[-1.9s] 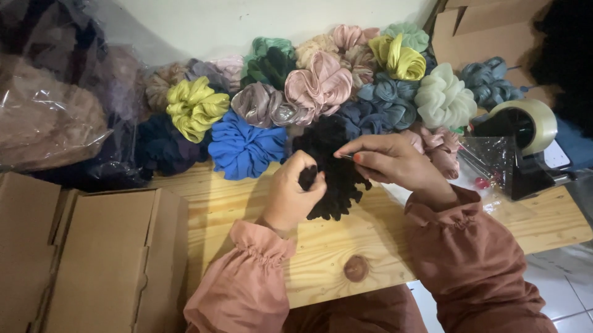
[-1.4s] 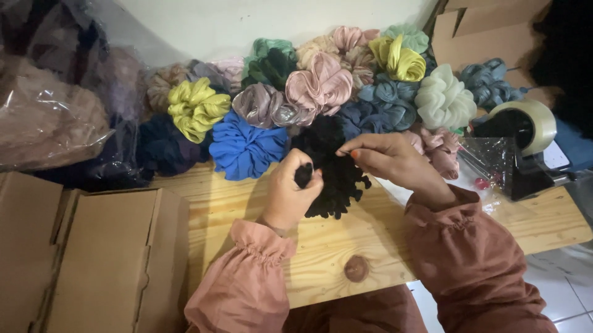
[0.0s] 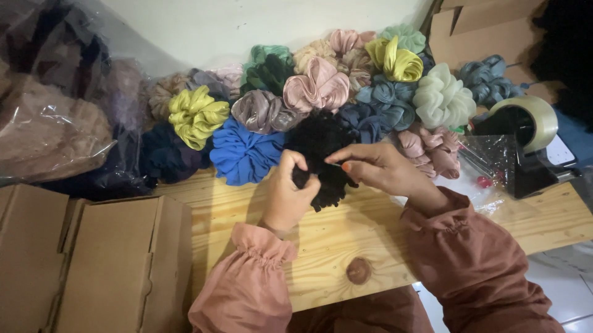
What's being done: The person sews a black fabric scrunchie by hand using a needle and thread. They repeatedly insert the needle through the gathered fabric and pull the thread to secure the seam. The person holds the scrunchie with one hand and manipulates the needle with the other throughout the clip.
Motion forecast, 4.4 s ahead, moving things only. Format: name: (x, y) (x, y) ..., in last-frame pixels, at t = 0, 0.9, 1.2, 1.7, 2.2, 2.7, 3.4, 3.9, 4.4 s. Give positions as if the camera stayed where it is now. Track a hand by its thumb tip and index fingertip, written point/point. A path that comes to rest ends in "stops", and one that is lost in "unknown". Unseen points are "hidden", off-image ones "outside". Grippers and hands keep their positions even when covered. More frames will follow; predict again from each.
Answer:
small metal needle tool: (335, 165) (342, 158) (340, 152) (340, 166) (343, 156) (339, 150) (343, 154) (335, 165) (338, 161)
left hand: (315, 174)/(302, 165) (312, 173)/(296, 137) (315, 175)/(304, 149) (313, 174)/(308, 154) (315, 178)/(308, 162) (322, 184)/(315, 173) (304, 170)/(293, 165) (330, 177)/(301, 166) (306, 163)/(292, 157)
right hand: (346, 164)/(330, 158) (352, 158)/(338, 158) (353, 153)/(334, 139) (345, 168)/(332, 152) (354, 156)/(336, 153) (349, 149)/(334, 150) (352, 154)/(337, 154) (348, 163)/(328, 163) (348, 158)/(331, 163)

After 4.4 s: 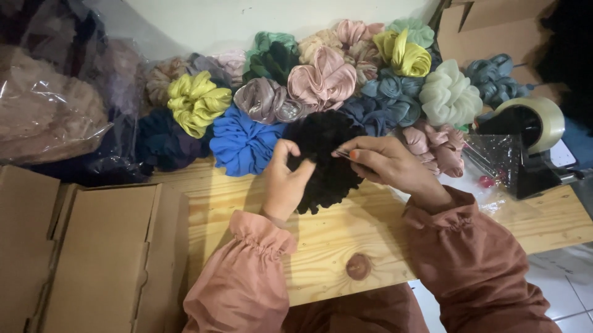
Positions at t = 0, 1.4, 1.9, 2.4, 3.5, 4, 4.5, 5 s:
black fabric scrunchie: (325, 161) (330, 166) (334, 167) (330, 168) (333, 171) (335, 175) (337, 174) (333, 171)
left hand: (309, 156)/(295, 149) (318, 157)/(306, 159) (321, 160)/(312, 127) (309, 160)/(312, 151) (322, 170)/(316, 156) (329, 167)/(319, 171) (337, 175)/(321, 173) (318, 168)/(311, 156)
right hand: (354, 151)/(336, 156) (350, 154)/(334, 151) (345, 166)/(329, 156) (355, 158)/(340, 149) (355, 162)/(338, 150) (351, 156)/(335, 149) (350, 160)/(335, 153) (358, 154)/(339, 151)

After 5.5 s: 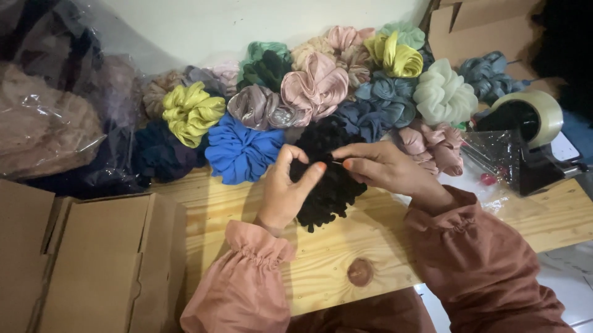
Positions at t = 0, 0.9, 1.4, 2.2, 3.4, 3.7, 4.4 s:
black fabric scrunchie: (329, 176) (328, 174) (325, 176) (333, 178) (329, 177) (320, 169) (319, 163)
left hand: (321, 163)/(305, 158) (317, 170)/(300, 159) (315, 157)/(297, 169) (321, 180)/(308, 167) (330, 173)/(303, 155) (316, 172)/(297, 143) (320, 168)/(309, 170)
right hand: (350, 161)/(330, 156) (356, 160)/(334, 150) (346, 171)/(325, 155) (351, 151)/(335, 150) (350, 159)/(334, 145) (358, 157)/(339, 147) (352, 172)/(334, 161)

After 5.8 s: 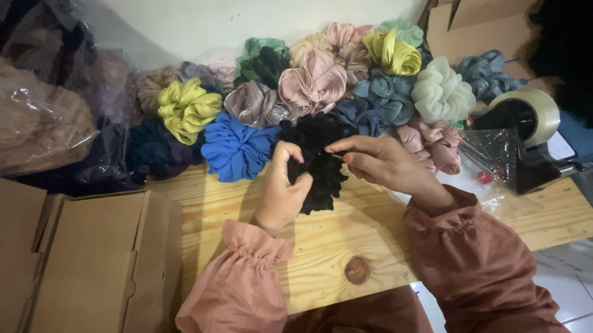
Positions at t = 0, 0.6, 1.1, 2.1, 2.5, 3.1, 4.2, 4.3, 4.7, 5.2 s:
black fabric scrunchie: (318, 163) (317, 164) (315, 165) (315, 165) (315, 166) (316, 169) (327, 171) (327, 170) (328, 170) (331, 175)
small metal needle tool: (338, 155) (349, 143) (341, 165) (338, 161) (339, 156) (333, 170) (354, 150) (354, 149) (347, 147) (356, 152)
left hand: (302, 174)/(298, 160) (311, 169)/(315, 162) (310, 161)/(306, 128) (312, 161)/(296, 163) (305, 163)/(302, 144) (311, 158)/(304, 158) (306, 172)/(301, 152) (307, 173)/(303, 151) (308, 175)/(302, 143) (319, 181)/(333, 167)
right hand: (352, 156)/(332, 150) (363, 144)/(342, 134) (353, 165)/(334, 152) (353, 162)/(334, 147) (353, 156)/(335, 147) (344, 163)/(325, 153) (364, 145)/(343, 146) (366, 145)/(346, 149) (357, 147)/(341, 150) (363, 152)/(347, 151)

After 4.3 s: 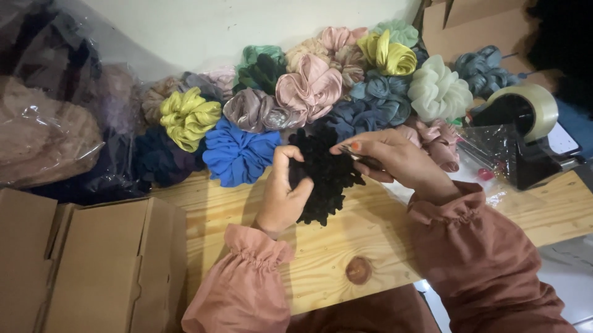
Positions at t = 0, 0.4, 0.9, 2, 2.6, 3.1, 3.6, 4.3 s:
small metal needle tool: (348, 152) (343, 150) (351, 154) (350, 146) (354, 143) (335, 157) (334, 159) (327, 168)
left hand: (305, 176)/(300, 155) (306, 179)/(298, 147) (317, 184)/(329, 170) (298, 161)/(290, 146) (312, 173)/(309, 146) (321, 168)/(294, 167) (317, 161)/(294, 153) (296, 157)/(288, 150)
right hand: (360, 147)/(341, 151) (353, 149)/(337, 153) (358, 154)/(342, 153) (350, 157)/(341, 146) (350, 150)/(343, 148) (341, 157)/(327, 165) (344, 162)/(322, 158) (336, 171)/(320, 167)

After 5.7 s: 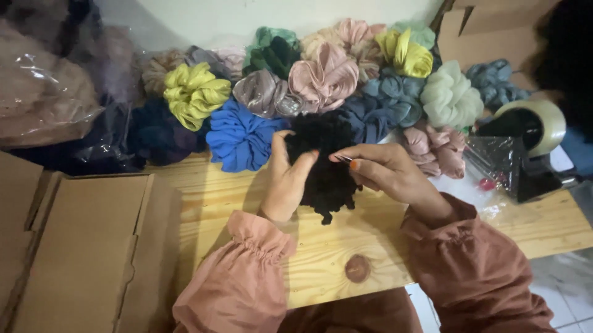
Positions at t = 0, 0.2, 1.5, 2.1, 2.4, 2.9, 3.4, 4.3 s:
small metal needle tool: (345, 159) (345, 153) (352, 153) (356, 151) (353, 156) (347, 159) (349, 158) (344, 159)
left hand: (314, 150)/(297, 134) (320, 166)/(308, 137) (318, 158)/(317, 133) (326, 159)/(314, 155) (335, 167)/(321, 152) (335, 169)/(322, 154) (331, 161)/(319, 149) (316, 158)/(300, 155)
right hand: (354, 164)/(334, 158) (356, 157)/(336, 151) (364, 155)/(342, 143) (366, 154)/(345, 151) (363, 161)/(342, 155) (360, 159)/(338, 161) (357, 156)/(340, 158) (357, 161)/(335, 158)

